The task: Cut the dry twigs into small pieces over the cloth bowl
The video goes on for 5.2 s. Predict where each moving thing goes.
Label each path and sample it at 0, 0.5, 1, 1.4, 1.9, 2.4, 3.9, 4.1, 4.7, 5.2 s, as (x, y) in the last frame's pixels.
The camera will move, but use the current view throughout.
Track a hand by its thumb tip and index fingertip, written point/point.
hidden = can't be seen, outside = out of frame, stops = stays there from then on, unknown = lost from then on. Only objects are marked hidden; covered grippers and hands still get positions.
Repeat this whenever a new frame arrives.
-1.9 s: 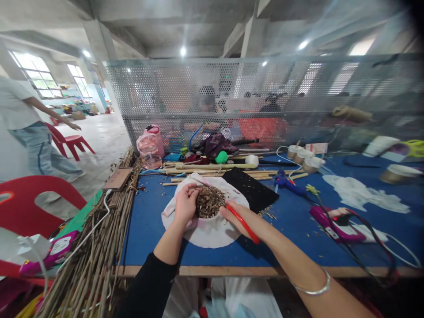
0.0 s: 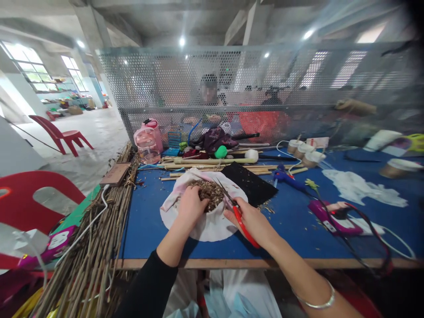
scissors with red and yellow handles: (236, 210) (222, 211) (220, 210) (229, 206) (241, 218) hidden (225, 212) (225, 214) (252, 210) (247, 210)
left hand: (209, 199)/(204, 190) (202, 203)/(196, 188) (199, 202)/(191, 185) (200, 203)/(196, 188) (198, 200)/(199, 195) (198, 202)/(202, 200) (199, 201)/(201, 200) (197, 201)/(199, 198) (199, 189)/(199, 182) (210, 195)/(210, 189)
right hand: (226, 213)/(231, 207) (212, 219)/(221, 203) (209, 211)/(219, 209) (220, 204)/(229, 218) (230, 201)/(236, 229) unknown

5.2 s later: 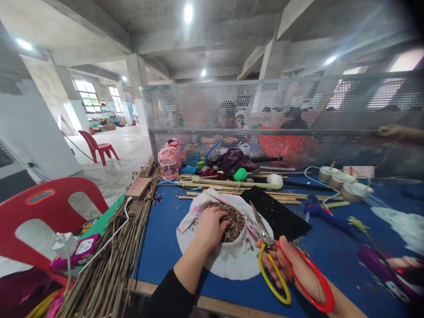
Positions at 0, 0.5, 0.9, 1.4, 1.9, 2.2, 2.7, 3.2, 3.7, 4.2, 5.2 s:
scissors with red and yellow handles: (273, 247) (269, 250) (247, 237) (244, 235) (272, 249) (277, 244) (267, 249) (262, 246) (258, 243) (252, 245) (246, 235)
left hand: (229, 222)/(229, 215) (220, 218)/(216, 209) (220, 220)/(216, 212) (219, 223)/(223, 221) (214, 209)/(215, 204) (233, 220)/(232, 211) (223, 226)/(217, 210) (215, 228)/(221, 219) (218, 219)/(218, 209) (217, 209)/(219, 207) (229, 210)/(228, 216)
right hand: (275, 235)/(256, 244) (269, 232)/(255, 254) (239, 217)/(242, 248) (230, 223)/(241, 245) (261, 225)/(261, 254) (269, 221)/(266, 249) (258, 225)/(261, 261) unknown

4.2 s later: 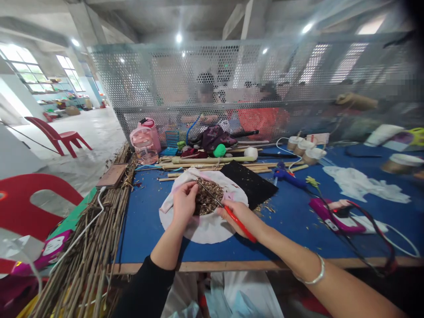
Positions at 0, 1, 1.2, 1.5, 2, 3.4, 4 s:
scissors with red and yellow handles: (229, 212) (224, 204) (224, 205) (222, 206) (220, 205) (226, 191) (223, 193)
left hand: (197, 185)/(199, 183) (208, 184)/(208, 190) (207, 185)/(206, 191) (205, 187)/(204, 193) (205, 188)/(205, 194) (202, 181)/(201, 173) (207, 179)/(208, 176)
right hand: (215, 210)/(221, 216) (214, 208)/(217, 198) (214, 207)/(217, 201) (212, 207)/(216, 202) (210, 209)/(212, 197) (222, 189)/(217, 198) (228, 180)/(213, 199)

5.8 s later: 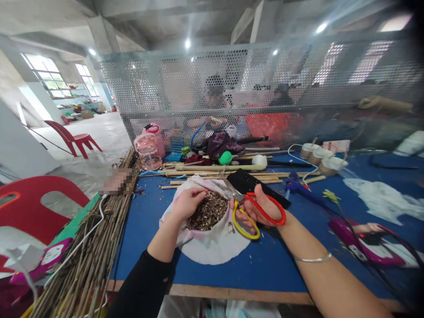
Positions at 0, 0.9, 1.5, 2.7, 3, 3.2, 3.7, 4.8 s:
scissors with red and yellow handles: (244, 201) (240, 193) hidden (227, 213) stops
left hand: (205, 192)/(207, 191) (196, 193)/(203, 190) (201, 191)/(202, 197) (209, 196)/(211, 202) (207, 202)/(212, 209) (208, 200)/(209, 209) (207, 194)/(208, 203) (206, 202)/(209, 213)
right hand: (255, 184)/(233, 208) (247, 181)/(227, 194) unknown

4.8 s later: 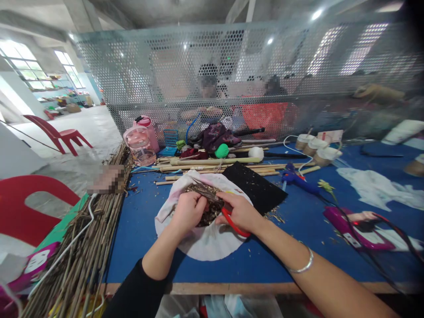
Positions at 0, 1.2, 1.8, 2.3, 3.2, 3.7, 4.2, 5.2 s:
scissors with red and yellow handles: (224, 210) (240, 186) (250, 184) (245, 187) (241, 170) (240, 177) (242, 180) (237, 183)
round white cloth: (203, 217) (208, 216) (206, 209) (204, 214) (209, 210) (209, 210) (205, 212) (205, 212)
heap of dry twig pieces: (207, 205) (199, 201) (199, 201) (199, 201) (199, 201) (199, 201) (204, 199) (204, 196)
left hand: (204, 198)/(207, 209) (178, 193)/(175, 191) (220, 209)/(216, 208) (223, 256)/(224, 256) (179, 179)/(177, 179) (179, 169)/(174, 163) (202, 190)/(201, 184) (193, 191)/(193, 184)
right hand: (215, 222)/(213, 196) (240, 189)/(238, 181) (250, 186)/(246, 178) (246, 189)/(242, 183) (241, 172)/(238, 163) (239, 178)/(239, 173) (239, 181)/(239, 174) (231, 183)/(233, 176)

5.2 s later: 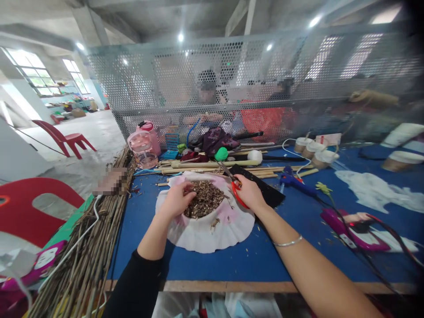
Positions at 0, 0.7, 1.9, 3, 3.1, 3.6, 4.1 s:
scissors with red and yellow handles: (235, 185) (234, 185) (231, 187) (215, 212) (215, 212) (214, 214) (217, 197)
left hand: (193, 192)/(192, 186) (197, 204)/(196, 204) (197, 212)/(201, 212) (198, 192)/(201, 196) (199, 193)/(201, 198) (198, 194)/(199, 203) (192, 201)/(195, 200)
right hand: (229, 185)/(232, 178) (228, 186)/(231, 178) (226, 187)/(228, 179) (205, 219)/(209, 198) (205, 218)/(208, 198) (204, 217)/(206, 202) (208, 205)/(211, 189)

